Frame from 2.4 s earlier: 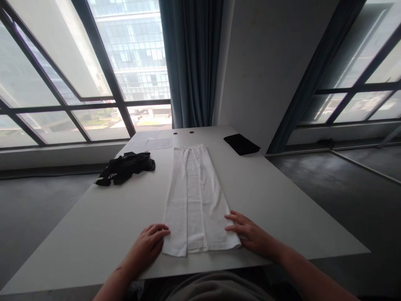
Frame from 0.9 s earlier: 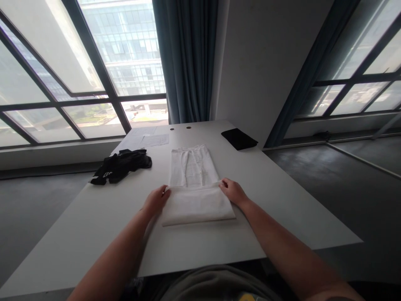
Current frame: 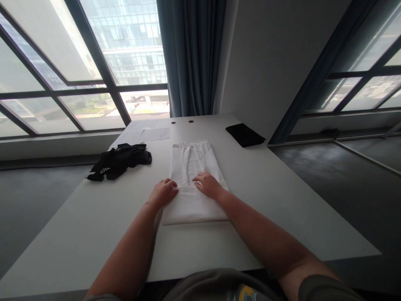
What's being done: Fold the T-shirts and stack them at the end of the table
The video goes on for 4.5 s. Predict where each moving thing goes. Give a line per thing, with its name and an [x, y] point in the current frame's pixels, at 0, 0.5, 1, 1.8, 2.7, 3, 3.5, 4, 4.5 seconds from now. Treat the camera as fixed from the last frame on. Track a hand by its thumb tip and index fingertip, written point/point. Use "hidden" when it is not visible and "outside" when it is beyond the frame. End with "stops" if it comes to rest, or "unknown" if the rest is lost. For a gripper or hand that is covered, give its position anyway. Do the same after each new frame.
white T-shirt: [193, 184] [194, 170] [192, 168] [191, 190] [204, 191] [206, 192] [204, 192] [202, 182] [195, 182]
left hand: [176, 190]/[176, 187] [170, 188]/[170, 188] [170, 185]/[170, 185] [167, 185]/[167, 184] [207, 183]/[207, 183] [207, 184]/[207, 185] [205, 186]/[206, 186] [195, 181]/[195, 180] [171, 184]/[172, 182]
right hand: [196, 183]/[193, 182] [182, 185]/[182, 185] [186, 182]/[187, 185] [185, 187]/[186, 185] [225, 184]/[224, 184] [225, 183]/[225, 184] [225, 182]/[224, 183] [224, 181]/[224, 181] [216, 185]/[211, 180]

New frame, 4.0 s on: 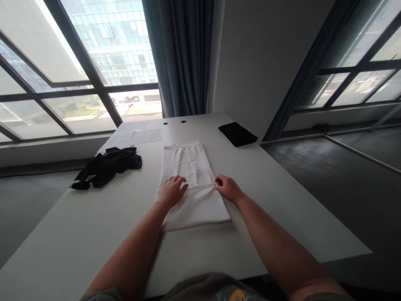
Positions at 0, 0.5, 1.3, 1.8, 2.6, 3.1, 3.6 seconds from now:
white T-shirt: [193, 186] [186, 187] [187, 187] [187, 185] [186, 185] [186, 198] [187, 206]
left hand: [186, 186]/[185, 184] [160, 190]/[162, 188] [171, 207]/[168, 194] [165, 201]/[169, 190] [175, 187]/[169, 179] [172, 200]/[166, 190] [168, 204]/[166, 191]
right hand: [216, 184]/[215, 184] [207, 189]/[203, 184] [203, 200]/[202, 185] [205, 196]/[206, 184] [193, 193]/[199, 179] [194, 207]/[199, 191] [199, 211]/[199, 196]

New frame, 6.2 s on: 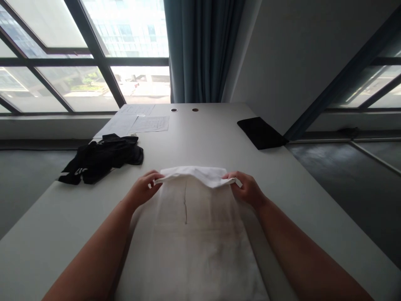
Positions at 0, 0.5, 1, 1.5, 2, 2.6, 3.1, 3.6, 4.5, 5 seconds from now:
white T-shirt: [195, 224] [200, 239] [201, 236] [200, 233] [200, 235] [199, 230] [200, 236] [199, 242] [201, 259] [200, 227]
left hand: [162, 183]/[165, 179] [159, 205]/[163, 206] [157, 186]/[161, 178] [160, 178]/[163, 177] [186, 190]/[187, 177] [171, 188]/[168, 175] [158, 212]/[165, 199] [150, 292]/[158, 257] [136, 300]/[151, 291] [154, 207]/[158, 206]
right hand: [230, 181]/[228, 182] [236, 204]/[232, 204] [239, 187]/[231, 182] [228, 176]/[223, 175] [205, 192]/[202, 177] [216, 188]/[218, 174] [237, 212]/[229, 202] outside/[237, 277] outside/[263, 299] [241, 201]/[239, 201]

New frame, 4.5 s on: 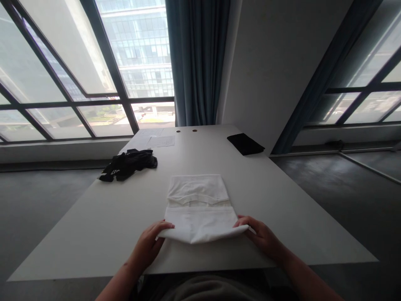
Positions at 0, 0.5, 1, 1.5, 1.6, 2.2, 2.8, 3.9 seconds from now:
white T-shirt: [200, 209] [200, 199] [198, 198] [200, 198] [199, 198] [199, 198] [202, 201] [198, 199]
left hand: [162, 234]/[171, 228] [170, 186]/[172, 188] [173, 184]/[172, 181] [175, 183]/[176, 182] [174, 183]/[176, 182] [172, 181]/[173, 180] [201, 191]/[198, 182] [175, 184]/[178, 185]
right hand: [242, 228]/[239, 230] [226, 180]/[225, 182] [223, 183]/[221, 182] [222, 181]/[222, 180] [222, 180]/[221, 180] [221, 180]/[221, 180] [205, 191]/[206, 181] [212, 184]/[211, 177]

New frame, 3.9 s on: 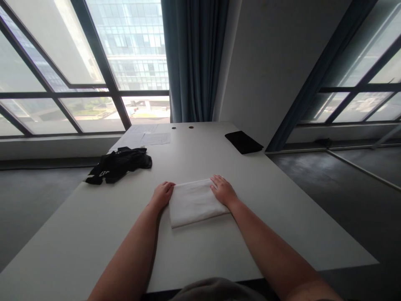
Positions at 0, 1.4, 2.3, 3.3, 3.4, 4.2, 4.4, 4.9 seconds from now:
white T-shirt: [197, 201] [197, 202] [200, 204] [195, 208] [194, 209] [197, 198] [200, 193] [202, 170]
left hand: [172, 186]/[176, 187] [172, 186]/[172, 188] [169, 190]/[169, 192] [179, 192]/[177, 193] [178, 192]/[176, 194] [168, 188]/[165, 193] stops
right hand: [212, 185]/[211, 178] [213, 186]/[212, 179] [220, 184]/[218, 177] [213, 189]/[210, 177] [213, 194]/[207, 189] [217, 186]/[209, 174] [218, 179]/[208, 169] [210, 153]/[198, 149]

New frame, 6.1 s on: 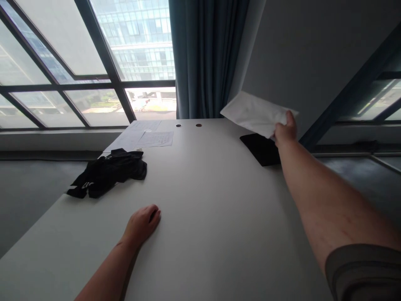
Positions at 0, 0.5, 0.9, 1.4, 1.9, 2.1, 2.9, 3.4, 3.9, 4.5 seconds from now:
white T-shirt: [248, 151] [267, 145] stops
black T-shirt with white and yellow print: [109, 171] [109, 171] [109, 171] [109, 171] [109, 171] [107, 172] [117, 192] [156, 202] [174, 204] [185, 207]
left hand: [158, 211]/[156, 215] [159, 210]/[156, 215] [160, 207]/[158, 211] [139, 180]/[136, 171] [133, 177]/[129, 173] [129, 178]/[126, 172] [153, 229]/[161, 215] [158, 219]/[151, 200] [174, 209]/[178, 198] [157, 198]/[163, 200]

